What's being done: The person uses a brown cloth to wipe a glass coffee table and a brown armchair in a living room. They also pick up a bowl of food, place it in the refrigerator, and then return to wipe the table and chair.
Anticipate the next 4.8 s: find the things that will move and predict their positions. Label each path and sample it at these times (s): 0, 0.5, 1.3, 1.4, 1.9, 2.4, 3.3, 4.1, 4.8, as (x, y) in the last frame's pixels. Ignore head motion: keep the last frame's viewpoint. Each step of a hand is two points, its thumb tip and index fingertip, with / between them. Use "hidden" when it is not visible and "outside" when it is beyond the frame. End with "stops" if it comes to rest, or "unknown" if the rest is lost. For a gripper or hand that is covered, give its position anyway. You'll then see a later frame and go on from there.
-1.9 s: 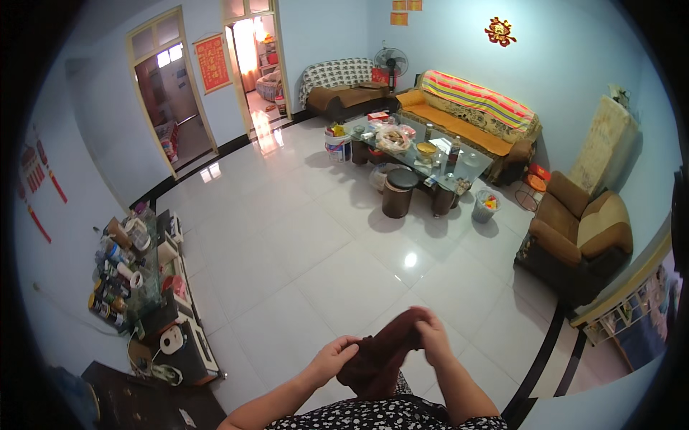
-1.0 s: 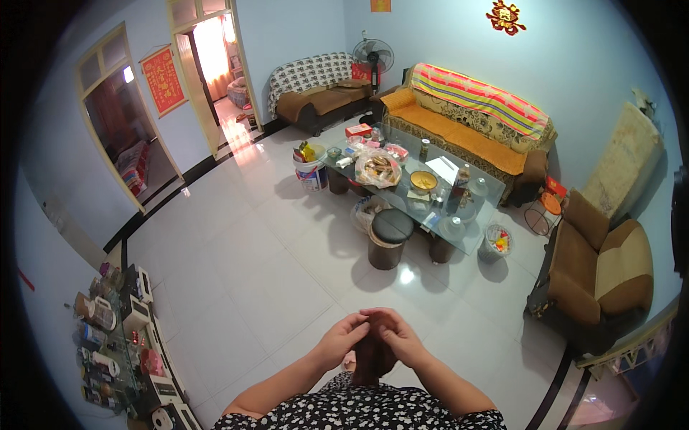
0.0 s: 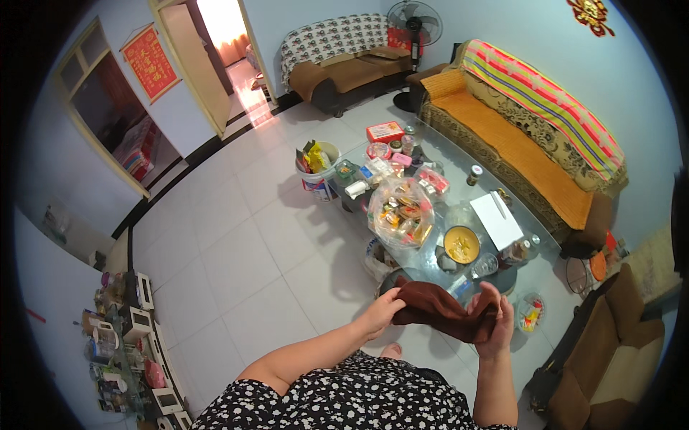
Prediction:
brown cloth: (447, 312) (413, 252) (434, 258) stops
clear plastic bag of snacks: (402, 212) (402, 212) (404, 211) (401, 222) (404, 196) (398, 184) (402, 192) (405, 186) (399, 191)
left hand: (407, 303)/(417, 291) (412, 240)/(419, 238) (395, 205)/(404, 193) (398, 206)/(405, 195) (395, 177)/(394, 176) (378, 159)/(373, 164) (397, 193)/(399, 197) (400, 201)/(404, 201) (403, 185)/(404, 191)
right hand: (502, 297)/(485, 282) (431, 255)/(437, 255) (398, 258)/(416, 263) (394, 252)/(391, 267) (413, 227)/(411, 225) (417, 195)/(423, 195) (395, 199)/(402, 191) (403, 186)/(405, 182) (409, 191)/(413, 187)

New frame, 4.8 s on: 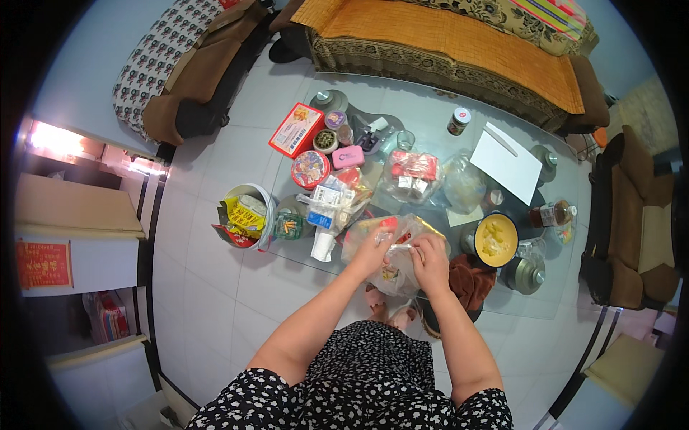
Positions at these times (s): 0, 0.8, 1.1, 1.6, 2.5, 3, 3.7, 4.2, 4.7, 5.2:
brown cloth: (470, 282) (470, 282) (470, 282) (470, 282) (470, 282) (466, 273) (492, 420) outside outside outside
clear plastic bag of snacks: (395, 252) (395, 249) (399, 251) (411, 233) (411, 233) (411, 233) (411, 233) (411, 233) (411, 233) hidden
yellow bowl of food with blue rim: (495, 239) (495, 239) (495, 239) (494, 239) (465, 292) (436, 279) (481, 323) outside outside hidden
left hand: (395, 238)/(399, 238) (390, 255)/(390, 249) (359, 233)/(363, 239) (372, 263)/(373, 240) (426, 298)/(425, 285) (394, 293)/(397, 280) (433, 314)/(446, 297) (505, 420)/(517, 408) outside outside
right hand: (413, 251)/(414, 240) (423, 242)/(426, 234) (443, 238)/(446, 233) (488, 263)/(485, 263) (462, 314)/(460, 308) (445, 291)/(463, 278) (508, 426)/(510, 415) outside outside outside

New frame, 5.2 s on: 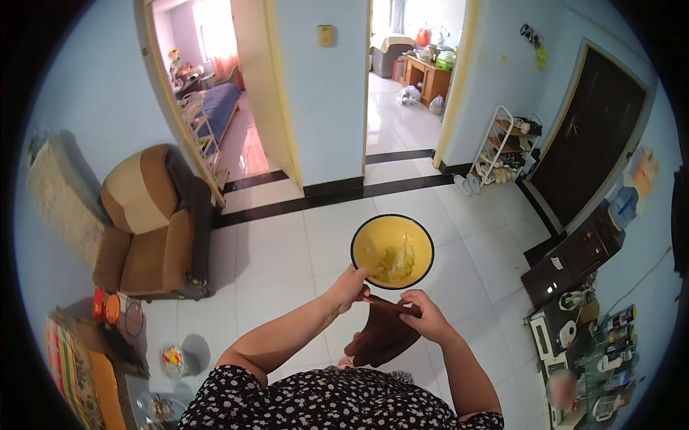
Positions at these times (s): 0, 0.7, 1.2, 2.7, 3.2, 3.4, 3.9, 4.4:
brown cloth: (384, 332) (421, 190) (416, 142) (418, 82) (419, 74) (426, 78) (427, 71) (430, 70)
yellow bowl of food with blue rim: (392, 252) (405, 112) (412, 98) (424, 56) (439, 59) stops
gray refrigerator door: hidden hidden (461, 54) (461, 54) (461, 54) (461, 54) (474, 57) (480, 61)
left hand: (371, 271)/(376, 267) (396, 124)/(400, 126) (408, 106)/(411, 107) (419, 67)/(421, 66) (428, 56)/(429, 59) (431, 58)/(432, 60) (432, 56)/(434, 57) (434, 54)/(437, 56)
right hand: (401, 315)/(400, 300) (463, 191)/(462, 192) (428, 114)/(423, 115) (433, 56)/(428, 58) (447, 58)/(443, 61) (447, 59)/(442, 61) (456, 60)/(458, 59) (460, 63)/(463, 64)

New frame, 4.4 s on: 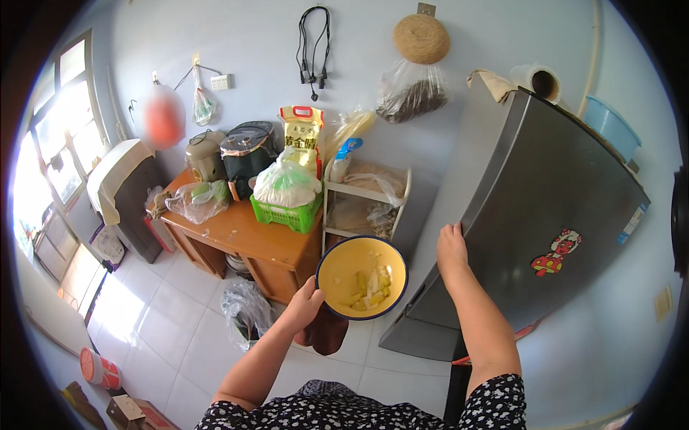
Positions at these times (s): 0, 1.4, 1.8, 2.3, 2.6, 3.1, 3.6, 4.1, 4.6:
brown cloth: (326, 332) (422, 373) (420, 329) (452, 295) (454, 290) (450, 288) (447, 285) (448, 278) (450, 300)
yellow bowl of food with blue rim: (362, 277) (488, 341) (484, 310) (548, 257) (577, 208) (571, 192) stops
gray refrigerator door: (549, 236) (610, 335) stops
left hand: (321, 290)/(326, 279) (448, 335)/(454, 323) (454, 303)/(457, 297) (483, 269)/(488, 264) (482, 264)/(487, 259) (474, 261)/(477, 257) (464, 258)/(467, 253) (450, 272)/(462, 249) (445, 279)/(451, 268)
right hand: (444, 251)/(446, 239) (482, 389)/(498, 377) (472, 350)/(484, 346) (536, 295)/(547, 293) (570, 236)/(579, 233) (569, 206)/(577, 202) (562, 207)/(572, 201) (459, 283)/(461, 273) (450, 330)/(476, 310)

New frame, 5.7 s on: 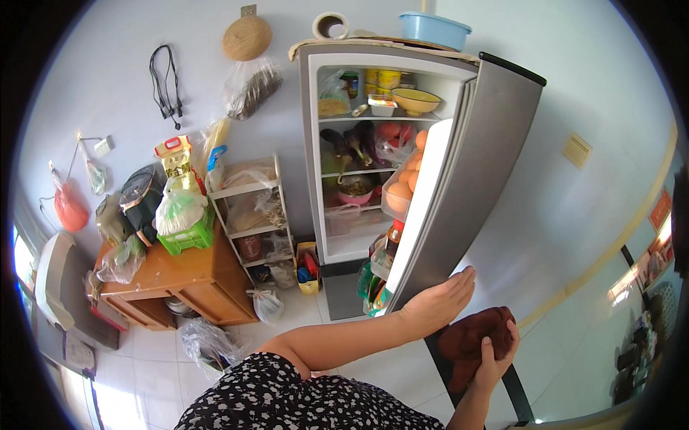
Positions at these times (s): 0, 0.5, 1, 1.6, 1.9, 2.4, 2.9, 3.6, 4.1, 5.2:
brown cloth: (472, 342) (409, 289) (385, 265) (416, 309) (502, 354) (553, 408) (599, 340) (629, 332) (632, 318) (650, 324)
gray refrigerator door: (463, 188) (423, 162) (423, 157) (383, 149) (383, 149) (383, 149) (383, 149) hidden hidden hidden
left hand: (455, 303)/(470, 280) (370, 240)/(381, 226) (340, 193)/(347, 187) (418, 285)/(425, 295) (502, 346)/(508, 352) (580, 384)/(579, 389) (610, 350)/(614, 356) (631, 327)/(634, 329) (637, 305)/(638, 305) (651, 308)/(651, 308)
right hand: (486, 341)/(509, 320) (426, 286)/(447, 263) (400, 261)/(421, 241) (436, 318)/(461, 302) (491, 355)/(502, 346) (552, 429)/(556, 424) (595, 364)/(602, 358) (627, 336)/(628, 334) (633, 332)/(633, 334) (649, 343)/(649, 344)

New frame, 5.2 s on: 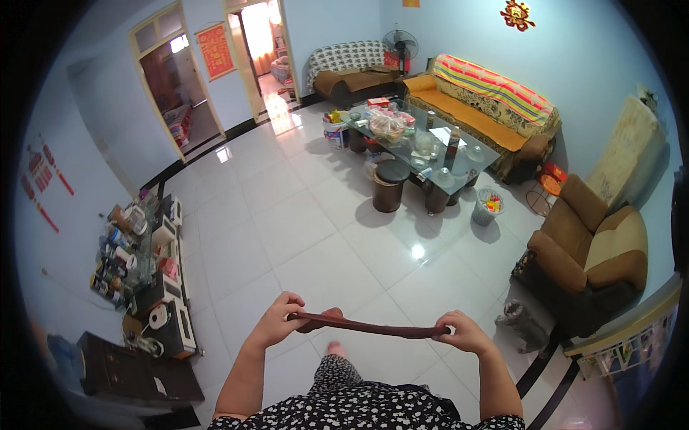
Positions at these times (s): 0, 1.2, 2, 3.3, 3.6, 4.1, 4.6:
brown cloth: (366, 327) (407, 153) (433, 127) (520, 169) (529, 159) (541, 146) (579, 172)
left hand: (305, 318)/(305, 314) (400, 152)/(405, 156) (430, 121)/(439, 126) (520, 160)/(520, 167) (530, 149)/(531, 156) (543, 142)/(543, 146) (578, 167)/(578, 172)
right hand: (434, 337)/(439, 332) (397, 157)/(394, 155) (452, 129)/(438, 127) (529, 167)/(527, 170) (538, 158)/(537, 163) (548, 145)/(541, 149) (582, 173)/(580, 174)

